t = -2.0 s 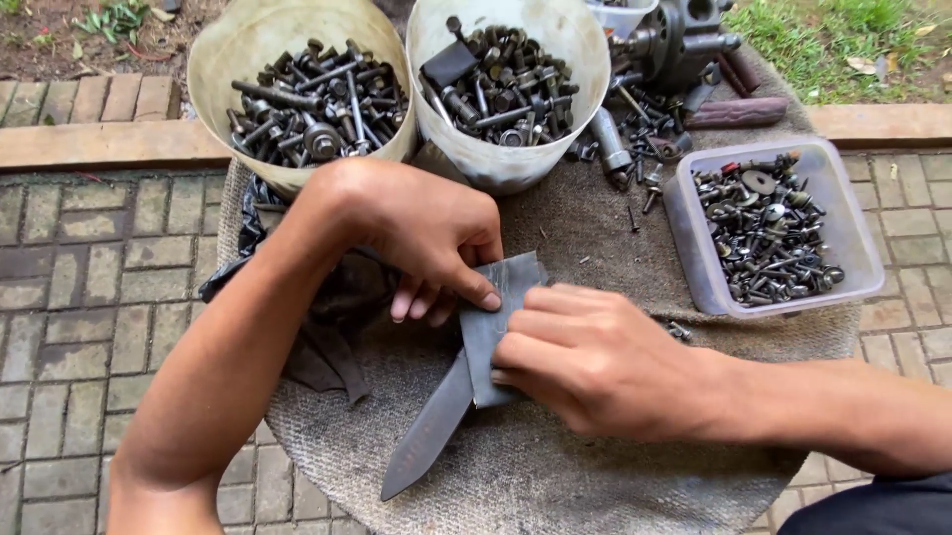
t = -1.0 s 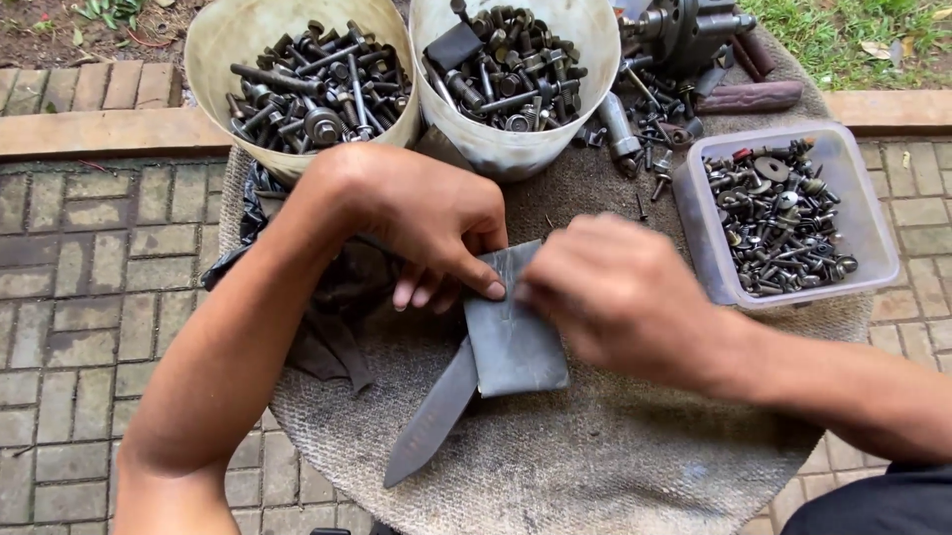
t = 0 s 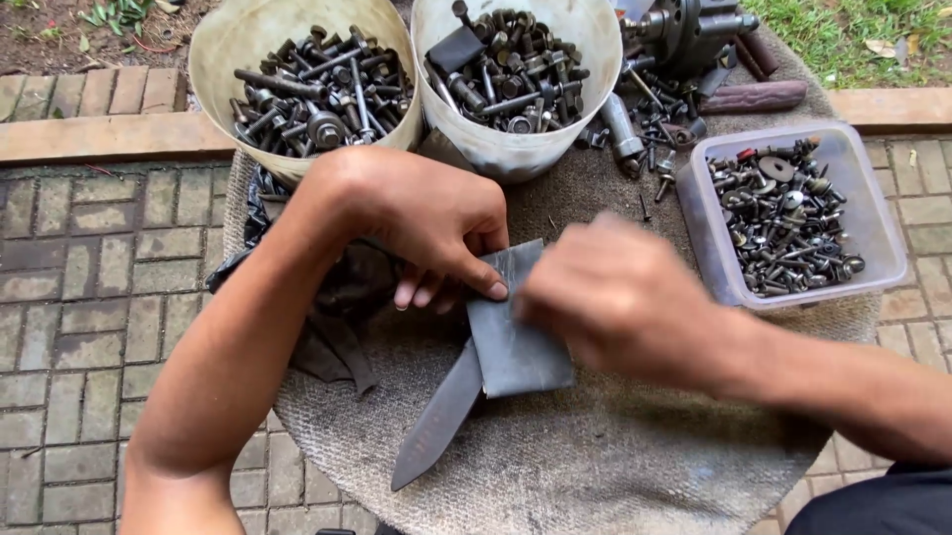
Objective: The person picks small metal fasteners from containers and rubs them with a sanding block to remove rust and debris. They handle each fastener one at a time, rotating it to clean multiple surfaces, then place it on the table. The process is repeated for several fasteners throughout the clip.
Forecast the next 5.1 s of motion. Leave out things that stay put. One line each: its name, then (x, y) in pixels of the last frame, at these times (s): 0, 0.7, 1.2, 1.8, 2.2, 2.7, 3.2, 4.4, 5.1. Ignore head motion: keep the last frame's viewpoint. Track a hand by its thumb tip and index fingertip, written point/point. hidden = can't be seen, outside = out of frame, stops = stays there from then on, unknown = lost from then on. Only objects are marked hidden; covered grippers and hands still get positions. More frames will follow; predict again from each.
right hand: (531, 281)/(529, 309) (513, 328)/(527, 346) (519, 282)/(543, 282) (515, 333)/(526, 348) (524, 289)/(532, 311) (505, 350)/(540, 352) (502, 360)/(540, 361) (530, 300)/(526, 322) (529, 292)/(539, 312)

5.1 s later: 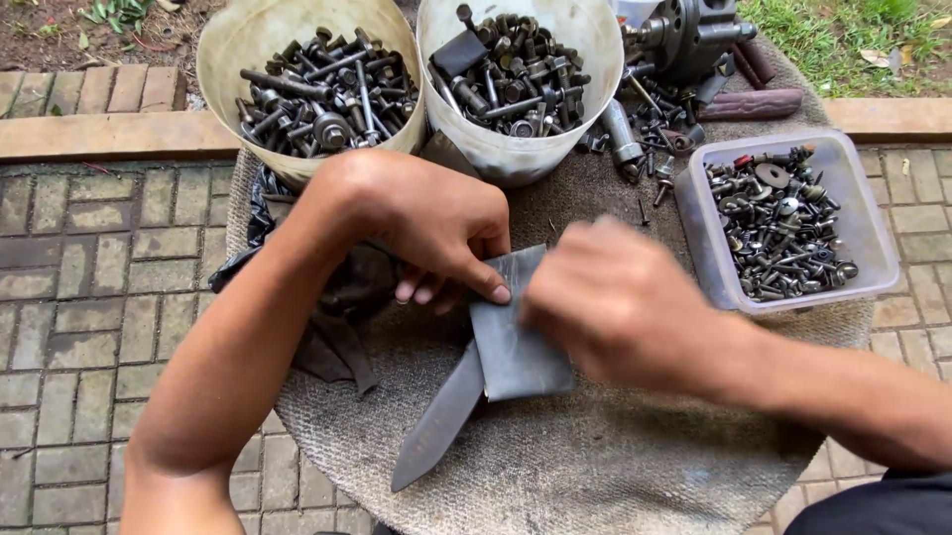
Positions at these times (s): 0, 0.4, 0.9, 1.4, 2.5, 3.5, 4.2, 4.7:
right hand: (530, 293)/(539, 313) (500, 356)/(533, 354) (513, 334)/(529, 352) (519, 284)/(544, 283) (520, 280)/(537, 275) (499, 357)/(537, 362) (516, 334)/(515, 290) (513, 316)/(527, 295)

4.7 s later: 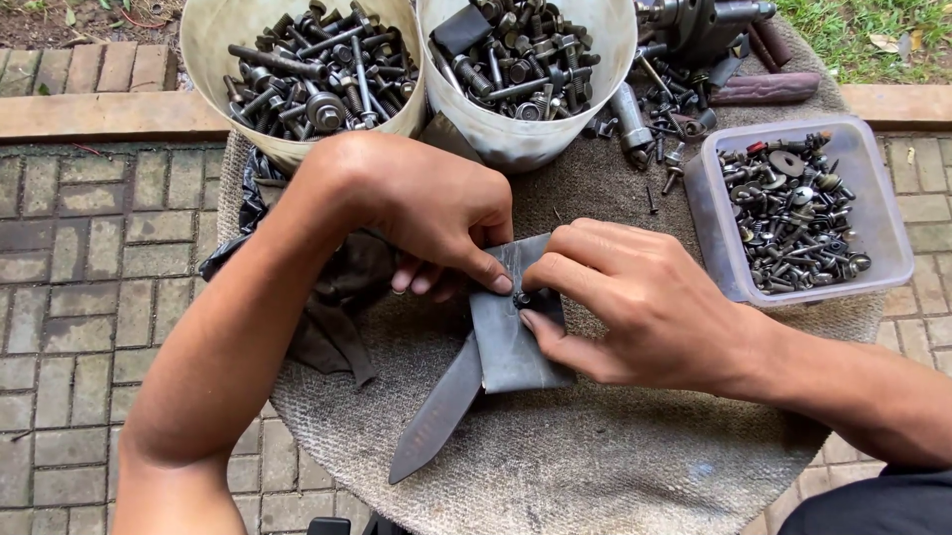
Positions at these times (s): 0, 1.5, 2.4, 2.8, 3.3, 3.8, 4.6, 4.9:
left hand: (509, 292)/(451, 295) (507, 291)/(443, 294) (506, 294)/(448, 296) (507, 292)/(453, 301) (505, 290)/(451, 296) (501, 290)/(456, 296) (503, 296)/(464, 303) (505, 297)/(468, 305)
right hand: (520, 309)/(535, 287) (516, 313)/(529, 308) (517, 308)/(528, 306) (503, 354)/(516, 350) (528, 284)/(535, 279) (510, 337)/(526, 333) (525, 295)/(536, 287) (531, 283)/(539, 274)

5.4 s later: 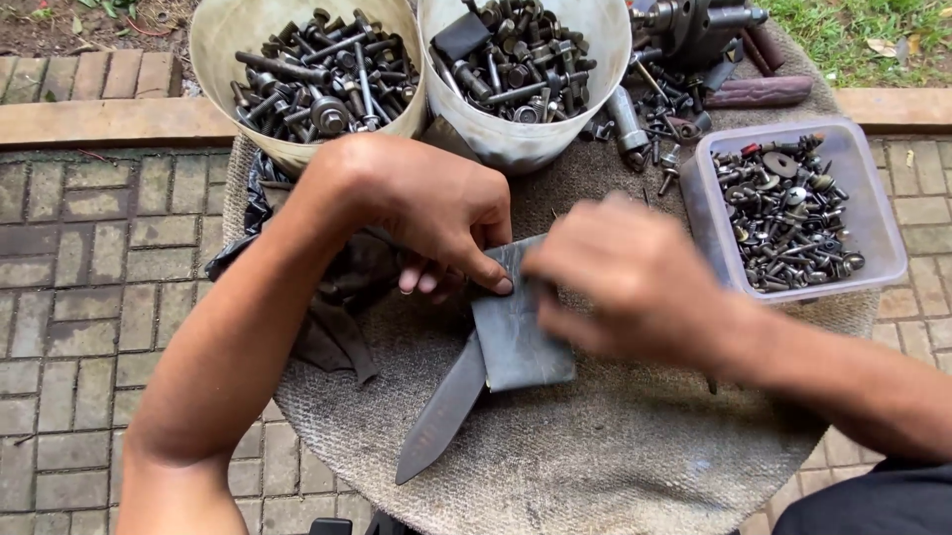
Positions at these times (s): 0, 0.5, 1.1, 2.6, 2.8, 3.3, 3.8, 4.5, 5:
gray sandpaper block: (521, 314) (518, 311) (505, 307) (520, 310) (520, 311) (508, 321) (511, 316) (501, 317) (512, 314)
right hand: (531, 277)/(536, 275) (665, 184)/(623, 214) (514, 348)/(540, 349) (658, 322)/(632, 304) (632, 326)/(634, 309) (526, 325)/(518, 312) (512, 291)/(508, 276) (513, 324)/(508, 312) (506, 260)/(535, 274)

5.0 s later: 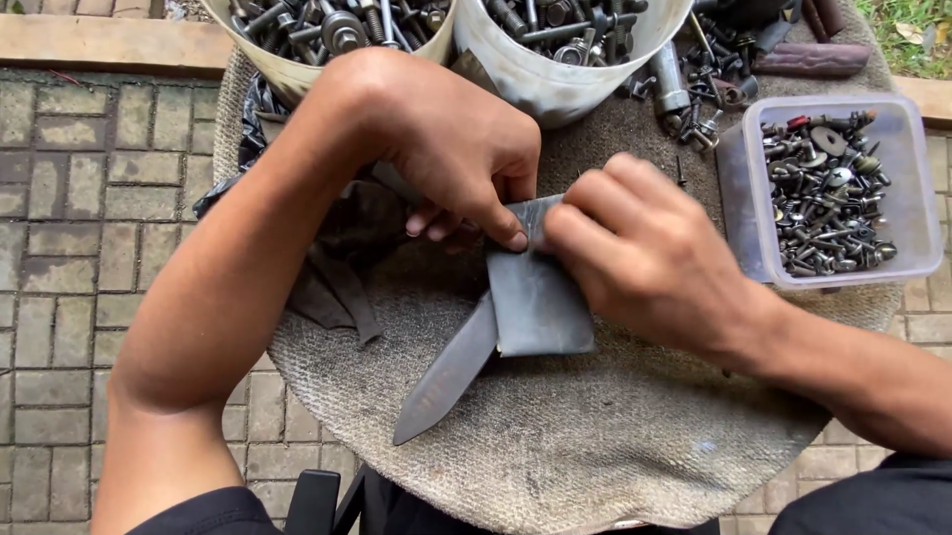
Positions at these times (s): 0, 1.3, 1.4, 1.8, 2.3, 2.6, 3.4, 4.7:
gray sandpaper block: (537, 279) (527, 274) (539, 279) (530, 283) (545, 277) (543, 282) (573, 304) (761, 226)
small hex-head bolt: hidden hidden hidden hidden hidden (635, 191) (742, 144) (613, 236)
left hand: (524, 249)/(466, 249) (520, 250)/(465, 249) (518, 249)/(466, 247) (519, 250)/(460, 245) (521, 247)/(472, 246) (537, 250)/(496, 232) (753, 189)/(814, 58) (621, 249)/(606, 219)
right hand: (541, 220)/(570, 237) (551, 326)/(529, 319) (538, 249)/(548, 252) (509, 271)/(558, 269) (542, 204)/(572, 212) (652, 193)/(648, 169) (746, 149)/(768, 122) (691, 190)/(735, 189)

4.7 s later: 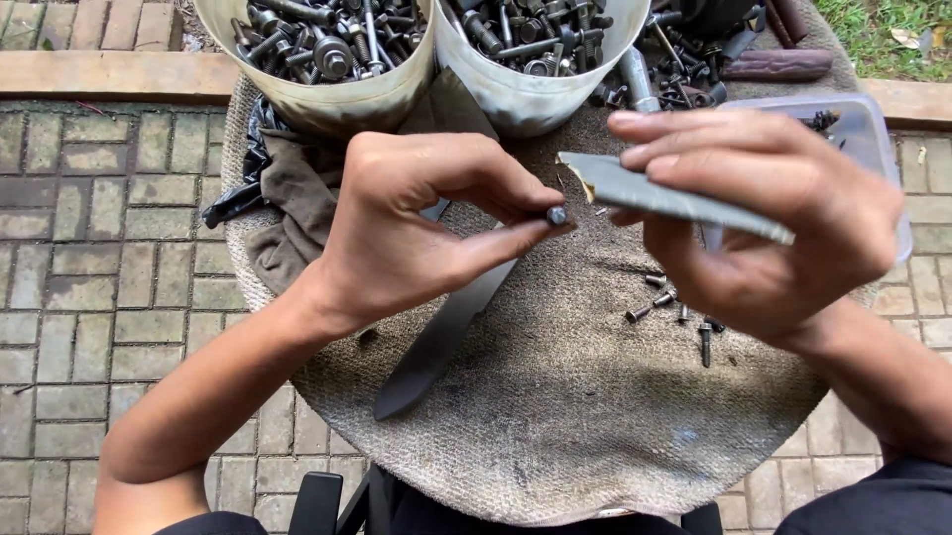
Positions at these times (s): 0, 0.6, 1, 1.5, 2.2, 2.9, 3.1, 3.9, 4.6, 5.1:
gray sandpaper block: (669, 198) (618, 245) (597, 275) (610, 259) (609, 282) (608, 294) (606, 297) (631, 242) (614, 272) (624, 260)
small hex-head bolt: (556, 217) hidden hidden hidden (553, 240) hidden hidden hidden hidden (553, 242)
left hand: (565, 229)/(549, 202) (565, 237)/(533, 230) (553, 240)/(528, 233) (559, 245)/(525, 238) (555, 251)/(533, 239) (558, 251)/(537, 243) (563, 251)/(541, 239) (555, 254)/(539, 238) (559, 254)/(541, 237) (556, 248)/(547, 234)
right hand: (624, 174)/(657, 170) (577, 285)/(570, 265) (594, 320)/(549, 304) (576, 294)/(558, 283) (605, 302)/(556, 304) (617, 284)/(552, 312) (590, 284)/(546, 314) (607, 269)/(572, 256) (586, 282)/(557, 296) (610, 285)/(572, 289)

